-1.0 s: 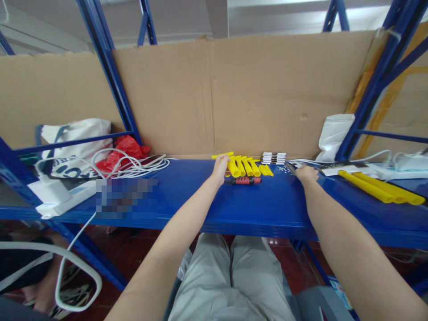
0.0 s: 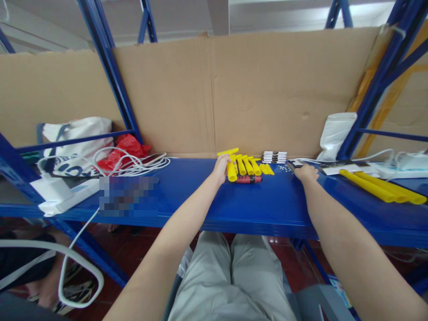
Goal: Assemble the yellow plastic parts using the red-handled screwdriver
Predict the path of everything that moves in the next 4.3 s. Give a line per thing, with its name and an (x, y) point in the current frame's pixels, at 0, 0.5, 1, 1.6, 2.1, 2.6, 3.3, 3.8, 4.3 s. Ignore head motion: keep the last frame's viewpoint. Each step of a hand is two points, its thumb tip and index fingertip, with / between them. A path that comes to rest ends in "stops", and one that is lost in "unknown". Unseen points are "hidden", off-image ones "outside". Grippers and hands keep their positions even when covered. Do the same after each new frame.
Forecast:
red-handled screwdriver: (245, 179) (245, 179) (245, 179) (267, 158) (269, 151) (271, 151) (270, 153) stops
left hand: (233, 159)/(231, 153) (233, 162)/(226, 151) (233, 164)/(233, 161) (233, 167)/(235, 163) (235, 170)/(234, 166) stops
right hand: (293, 166)/(301, 167) (272, 159)/(269, 161) (253, 183)/(258, 183) (279, 135)/(281, 148) (288, 133)/(282, 144) (291, 134)/(285, 144) (286, 140)/(281, 145) (279, 140)/(280, 148) (275, 142)/(279, 145)

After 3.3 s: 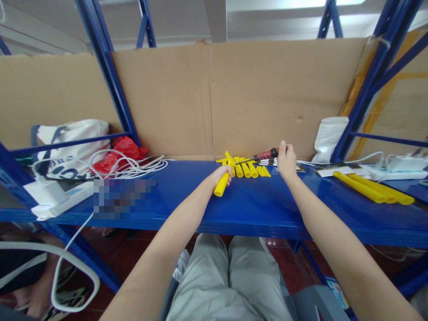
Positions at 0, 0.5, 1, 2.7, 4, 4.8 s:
right hand: (281, 143)/(277, 148) (275, 143)/(276, 150) stops

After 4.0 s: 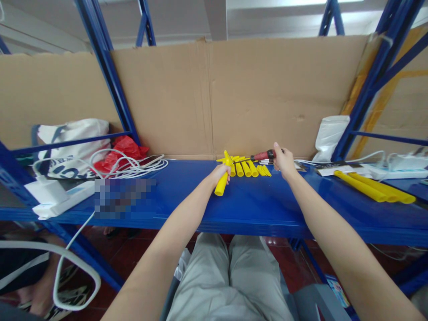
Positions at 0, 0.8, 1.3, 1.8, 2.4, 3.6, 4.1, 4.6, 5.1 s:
yellow plastic T-shaped scraper: (225, 174) (225, 175) (225, 173) (226, 174) (235, 176) (233, 176) (236, 175) (236, 174) (229, 173)
red-handled screwdriver: (262, 156) (263, 156) (265, 155) (251, 169) (246, 180) stops
left hand: (233, 172)/(233, 169) (234, 171)/(233, 169) (233, 172)/(233, 168) (233, 172)/(236, 167) (240, 178)/(246, 174) (240, 175)/(244, 166) (244, 175)/(251, 171) (243, 173)/(250, 170) (236, 166)/(238, 164)
right hand: (272, 142)/(273, 151) (274, 144)/(274, 152) (277, 147)/(278, 150) (258, 161)/(260, 165) (250, 166)/(251, 166) (282, 168)/(289, 169) (265, 150)/(258, 161) (256, 159)/(251, 161) (278, 161)/(273, 161)

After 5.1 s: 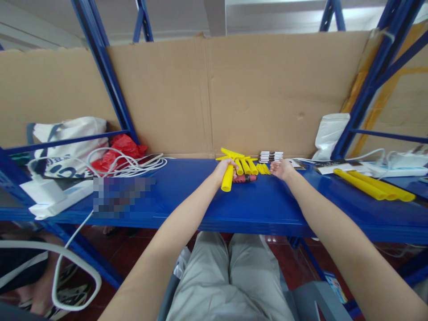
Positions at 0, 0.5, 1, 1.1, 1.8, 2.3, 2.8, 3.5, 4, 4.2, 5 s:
red-handled screwdriver: (242, 178) (242, 178) (242, 178) (242, 178) (251, 162) (268, 149) (268, 149) (267, 149) (267, 148) (267, 147) hidden
left hand: (236, 165)/(237, 162) (233, 165)/(234, 160) (233, 166)/(230, 157) (233, 166)/(227, 156) (230, 162)/(221, 153) (235, 166)/(228, 156) (239, 170)/(238, 160) (240, 170)/(238, 160) (239, 171)/(236, 160) stops

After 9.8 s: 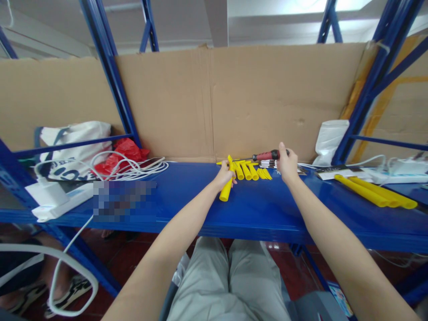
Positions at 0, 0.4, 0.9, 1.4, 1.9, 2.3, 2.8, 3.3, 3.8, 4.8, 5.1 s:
right hand: (279, 142)/(279, 150) (277, 142)/(278, 150) (277, 143)/(279, 150) (277, 142)/(279, 150) (278, 142)/(278, 150) (277, 142)/(279, 150) (278, 141)/(278, 149) (280, 140)/(279, 151) (279, 136)/(282, 146) (281, 149)/(283, 157) (282, 149)/(285, 160)

